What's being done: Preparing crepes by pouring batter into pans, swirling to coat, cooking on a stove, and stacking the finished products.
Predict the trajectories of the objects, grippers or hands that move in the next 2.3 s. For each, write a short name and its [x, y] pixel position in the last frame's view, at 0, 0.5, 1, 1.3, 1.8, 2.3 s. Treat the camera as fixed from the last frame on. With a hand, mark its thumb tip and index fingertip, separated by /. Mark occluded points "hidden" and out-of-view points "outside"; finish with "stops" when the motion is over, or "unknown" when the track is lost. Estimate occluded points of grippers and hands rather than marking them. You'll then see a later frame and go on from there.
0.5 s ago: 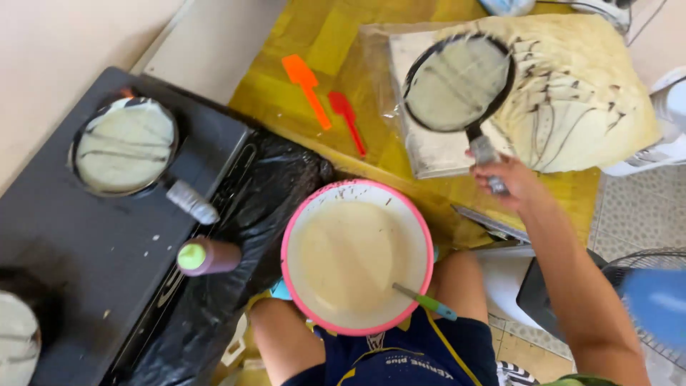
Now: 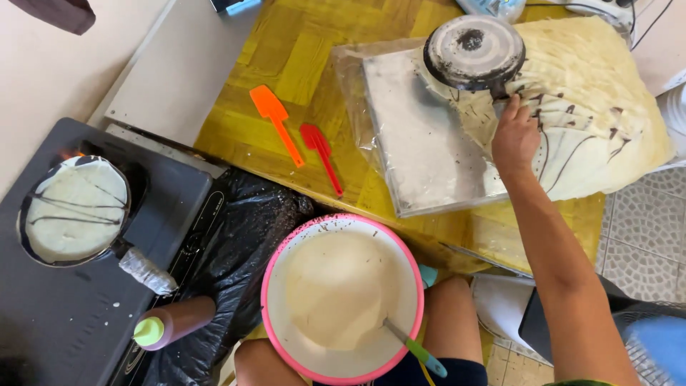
black frying pan with wrapped handle: [474, 51] [321, 107] outside outside [353, 324] [248, 326]
chocolate squeeze bottle with green cap: [177, 321] [177, 321] [188, 311] [223, 315] [434, 361] [333, 302]
chocolate-striped crepe: [467, 96] [453, 70] stops
right hand: [509, 124]/[518, 93] [382, 201]/[384, 218] [185, 348]/[200, 283] [203, 340]/[214, 288] [401, 376]/[403, 327] [305, 327]/[329, 269]

